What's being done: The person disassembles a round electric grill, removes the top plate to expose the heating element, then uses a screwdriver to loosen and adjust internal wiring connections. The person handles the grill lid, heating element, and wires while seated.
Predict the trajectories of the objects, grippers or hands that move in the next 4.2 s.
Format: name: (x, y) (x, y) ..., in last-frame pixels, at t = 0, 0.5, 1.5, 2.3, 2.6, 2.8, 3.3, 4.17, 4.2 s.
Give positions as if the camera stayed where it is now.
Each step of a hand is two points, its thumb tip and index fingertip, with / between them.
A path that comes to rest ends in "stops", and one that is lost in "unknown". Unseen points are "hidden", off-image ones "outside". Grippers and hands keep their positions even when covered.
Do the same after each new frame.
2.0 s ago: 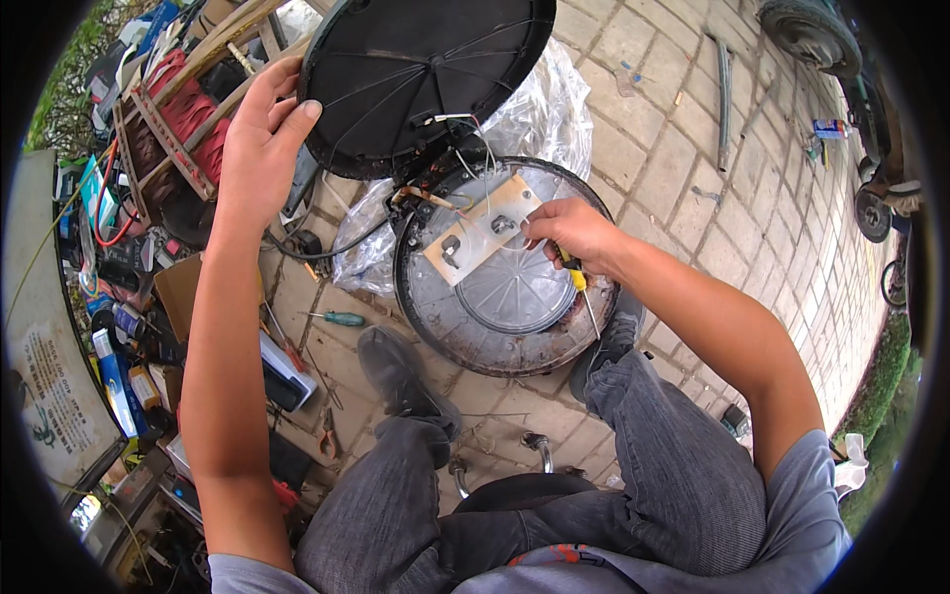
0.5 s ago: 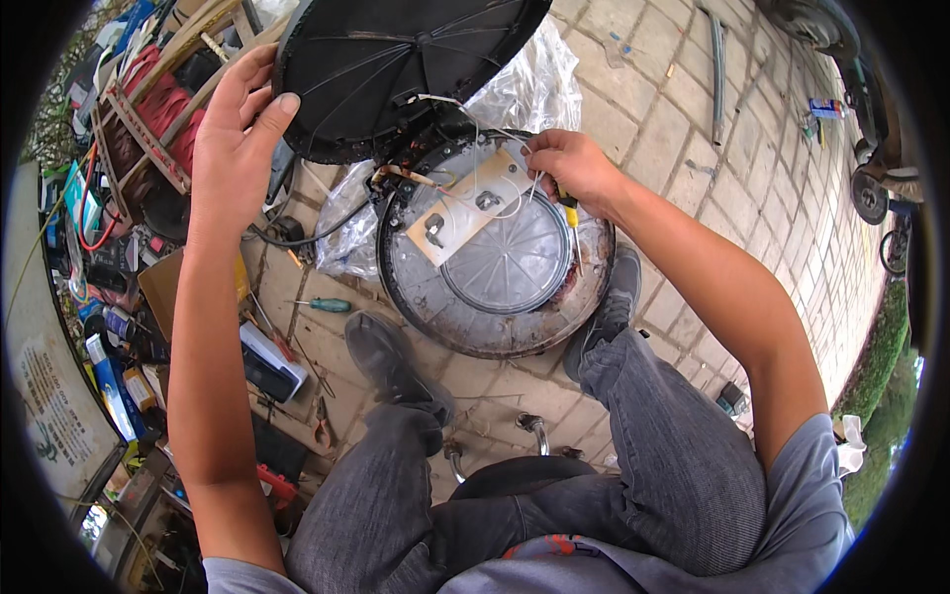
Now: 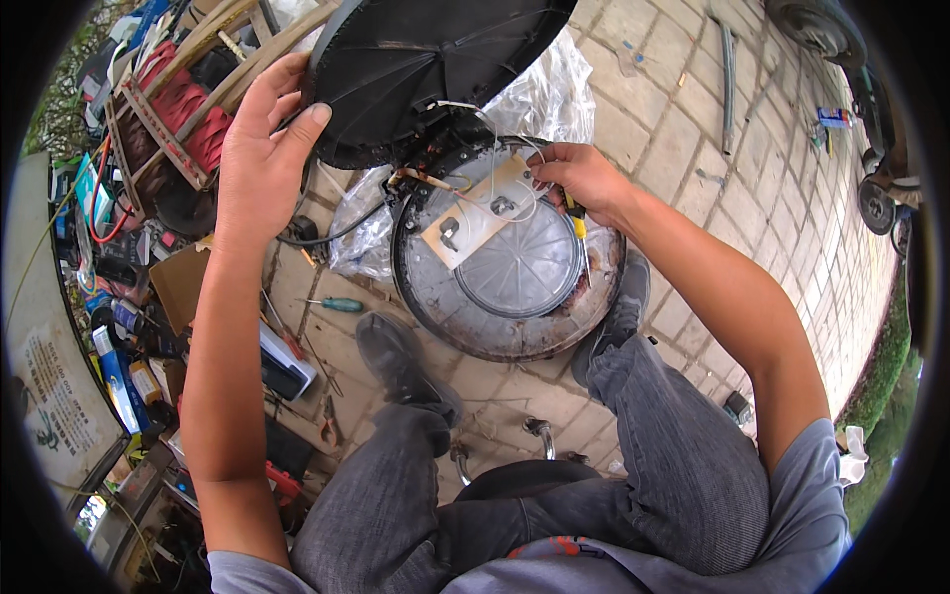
round black ribbed grill cover: (439, 56) (442, 54) (462, 55) (482, 41) (498, 41) (502, 37) (541, 43) (617, 113) (616, 110)
yellow-handled screwdriver: (580, 229) (608, 159) (618, 147) (677, 80) (687, 97) (684, 99) (703, 127) (717, 231) (717, 228)
left hand: (322, 109)/(306, 58) (323, 105)/(306, 55) (363, 44)/outside outside (343, 1)/outside (315, 75)/(322, 94) (419, 142)/(414, 134) (431, 210)/(427, 180) (429, 216)/(426, 187)
right hand: (531, 172)/(525, 170) (557, 94)/(563, 78) (575, 88)/(575, 63) (620, 28)/outside (633, 38)/(653, 2) (635, 37)/(657, 12) (663, 64)/(681, 50) (701, 165)/(707, 171) (701, 161)/(706, 168)

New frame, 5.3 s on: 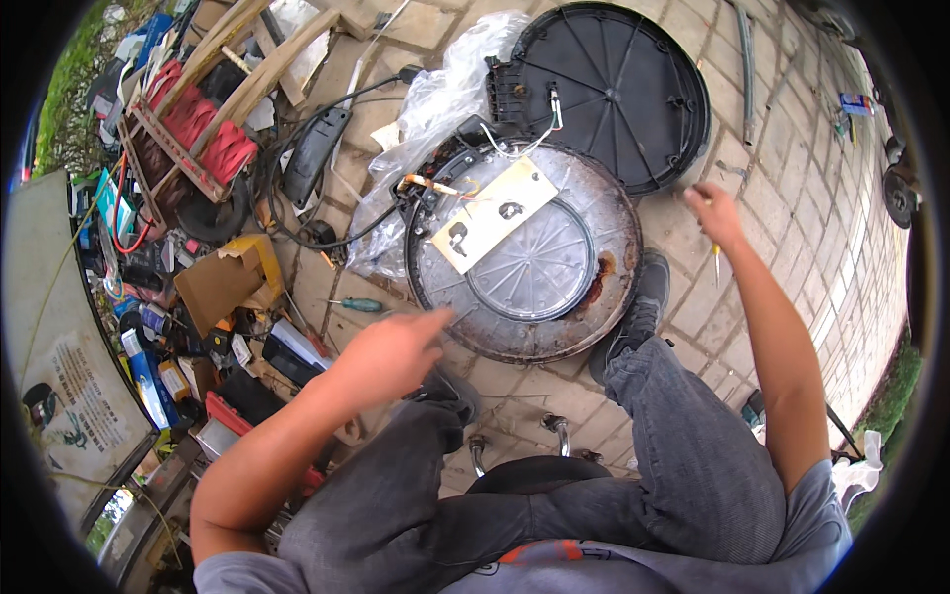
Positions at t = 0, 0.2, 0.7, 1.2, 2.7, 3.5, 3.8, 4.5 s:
yellow-handled screwdriver: (715, 252) (702, 232) (689, 228) stops
white and tan insulation sheet with two holes: (494, 215) (494, 215) (494, 215) (490, 220) (491, 212) (495, 201) (503, 198) (496, 230)
left hand: (442, 352)/(444, 322) (532, 352)/(511, 347) (628, 297)/(626, 291) (573, 469)/(577, 447) (533, 275)/(512, 257) (478, 239)/(468, 237) (489, 241)/(481, 237) (528, 294)/(516, 275)
right hand: (684, 191)/(692, 189) (685, 217)/(695, 202) (650, 259)/(652, 228) (556, 220)/(540, 195) (552, 216)/(545, 208) (562, 241)/(556, 230) (581, 244)/(549, 225) (539, 125)/(523, 116)

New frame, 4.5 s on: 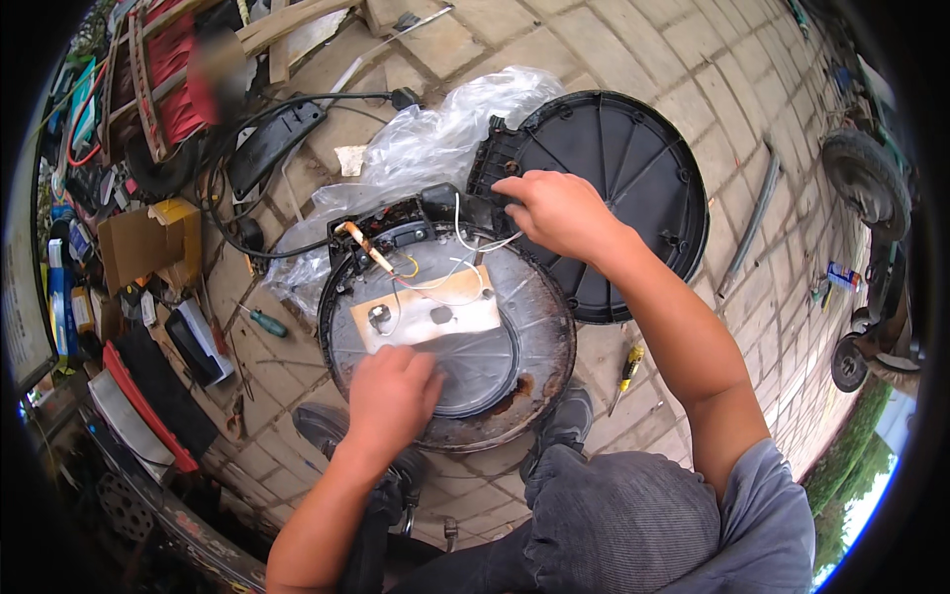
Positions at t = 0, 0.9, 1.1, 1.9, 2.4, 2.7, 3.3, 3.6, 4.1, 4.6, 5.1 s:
white and tan insulation sheet with two holes: (426, 312) (426, 312) (426, 312) (417, 302) (419, 332) (414, 342) (416, 342) (400, 347) stops
crumpled clear plastic bag: (438, 137) (438, 137) (438, 137) (438, 137) (438, 137) (438, 137) (438, 137) (438, 137) (451, 139) (432, 151) (398, 143)
left hand: (437, 383)/(431, 361) (438, 382)/(430, 344) (440, 380)/(431, 347) (356, 346)/(340, 319) (367, 351)/(354, 331) (375, 342)/(358, 322) (391, 337)/(376, 317) (341, 317)/(327, 301) (331, 309)/(327, 300) (336, 306)/(330, 295) (345, 242)/(345, 214)
right hand: (516, 211)/(503, 192) (532, 155)/(530, 154) (555, 164)/(545, 166) (501, 301)/(488, 281) (495, 362)/(487, 358) (479, 390)/(476, 382) (477, 382)/(480, 363) (529, 275)/(535, 257) (457, 172)/(447, 160) (433, 82)/(439, 81) (392, 181)/(393, 166)

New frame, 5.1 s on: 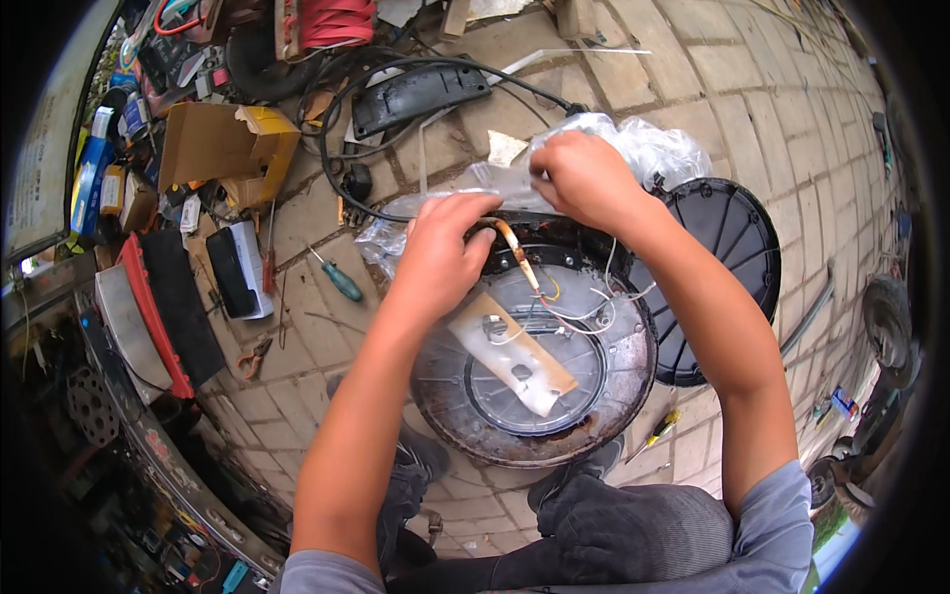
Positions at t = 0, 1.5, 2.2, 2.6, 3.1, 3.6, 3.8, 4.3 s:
left hand: (478, 233)/(486, 204) (499, 270)/(486, 226) (480, 268)/(460, 218) (482, 268)/(459, 217) (483, 267)/(462, 221) (482, 267)/(463, 223) (481, 268)/(463, 222) (489, 267)/(468, 225)
right hand: (539, 189)/(543, 174) (507, 353)/(514, 296) (515, 243)/(492, 232) (512, 249)/(490, 242) (506, 251)/(498, 241) (501, 242)/(505, 234) (501, 241)/(502, 231) (633, 72)/(642, 50)

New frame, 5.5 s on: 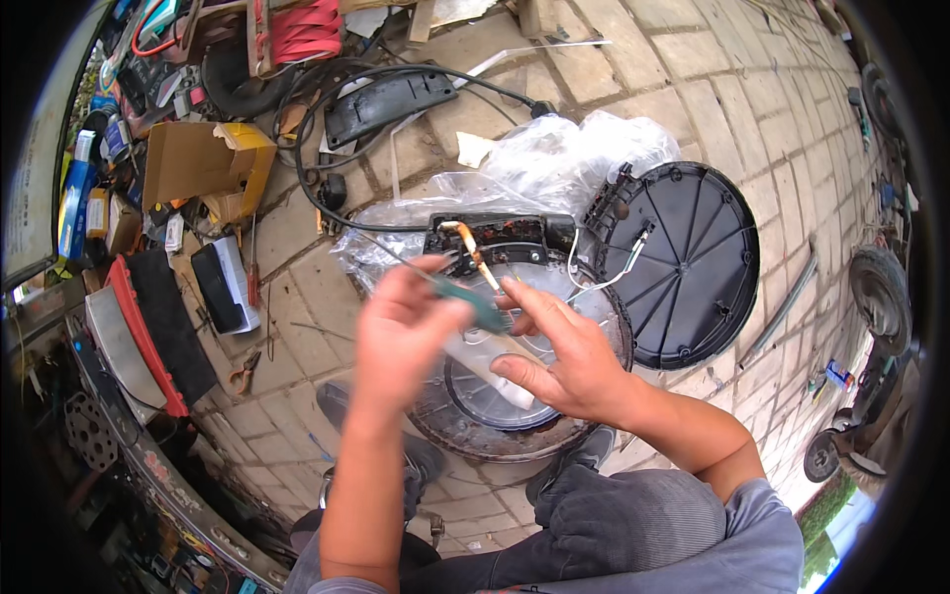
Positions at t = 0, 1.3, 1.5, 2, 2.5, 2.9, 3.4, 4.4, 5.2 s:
green-handled screwdriver: (463, 301) (577, 257) (569, 259) (555, 270) (556, 243) (572, 217) (598, 215) (583, 239) (610, 233)
left hand: (455, 300)/(437, 261) (433, 291)/(417, 267) (436, 291)/(418, 269) (433, 287)/(414, 262) (434, 288)/(414, 265) (433, 290)/(417, 267) (436, 294)/(419, 271) (433, 293)/(415, 273) (478, 245)/(442, 209)
right hand: (501, 364)/(507, 297) (580, 269)/(582, 252) (579, 261)/(584, 252) (550, 272)/(546, 246) (548, 244)/(551, 217) (554, 213)/(569, 198) (569, 214)/(578, 195) (564, 240)/(575, 218) (610, 234)/(609, 208)

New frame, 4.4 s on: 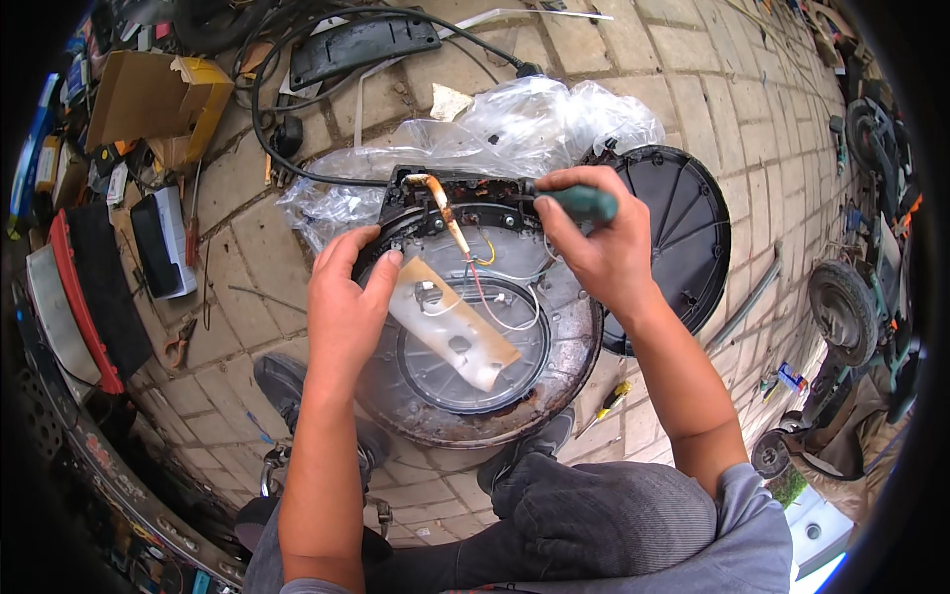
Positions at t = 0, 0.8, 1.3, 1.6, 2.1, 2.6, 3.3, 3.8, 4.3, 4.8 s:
green-handled screwdriver: (577, 200) (599, 199) (530, 214) (541, 191) (523, 193) (510, 221) (458, 236) (479, 256) (512, 221) (521, 209)
round metal electric grill body: (475, 327) (466, 327) (477, 327) (474, 328) (476, 327) (476, 327) (458, 320) stops
left hand: (390, 257)/(371, 233) (446, 205)/(409, 163) (423, 221)/(395, 180) (419, 223)/(390, 179) (421, 223)/(390, 177) (421, 223)/(392, 175) (417, 222)/(389, 173) stops
right hand: (547, 204)/(562, 181) (596, 204)/(596, 178) (507, 223)/(519, 194) (512, 198)/(520, 177) (496, 202)/(506, 180) (492, 236)/(505, 205) (464, 276)/(462, 253) (469, 259)/(476, 233) (494, 228)/(502, 205) (515, 205)/(512, 195)

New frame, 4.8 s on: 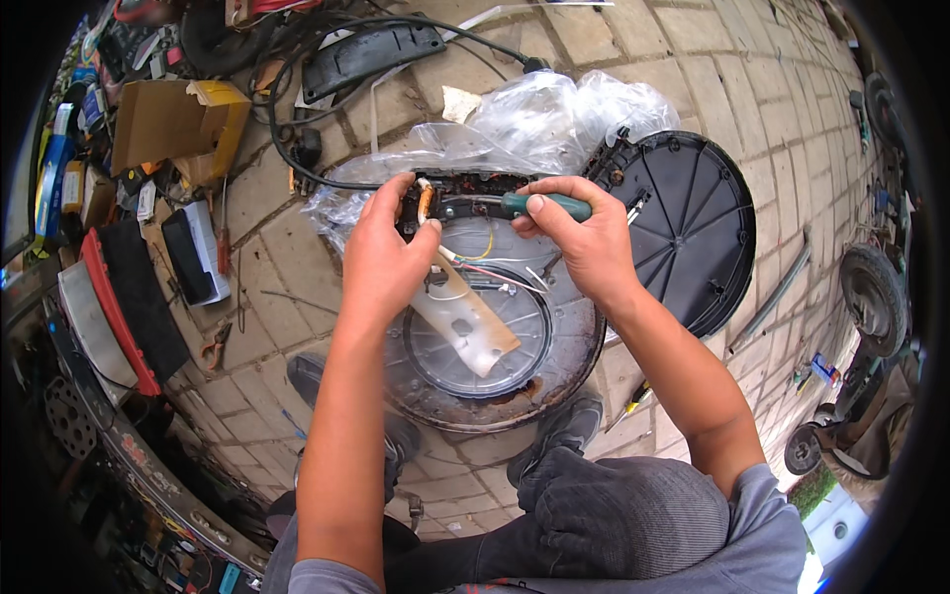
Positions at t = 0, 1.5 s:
green-handled screwdriver: (537, 205) (487, 223)
right hand: (530, 201)/(528, 191) (497, 248)/(492, 223)

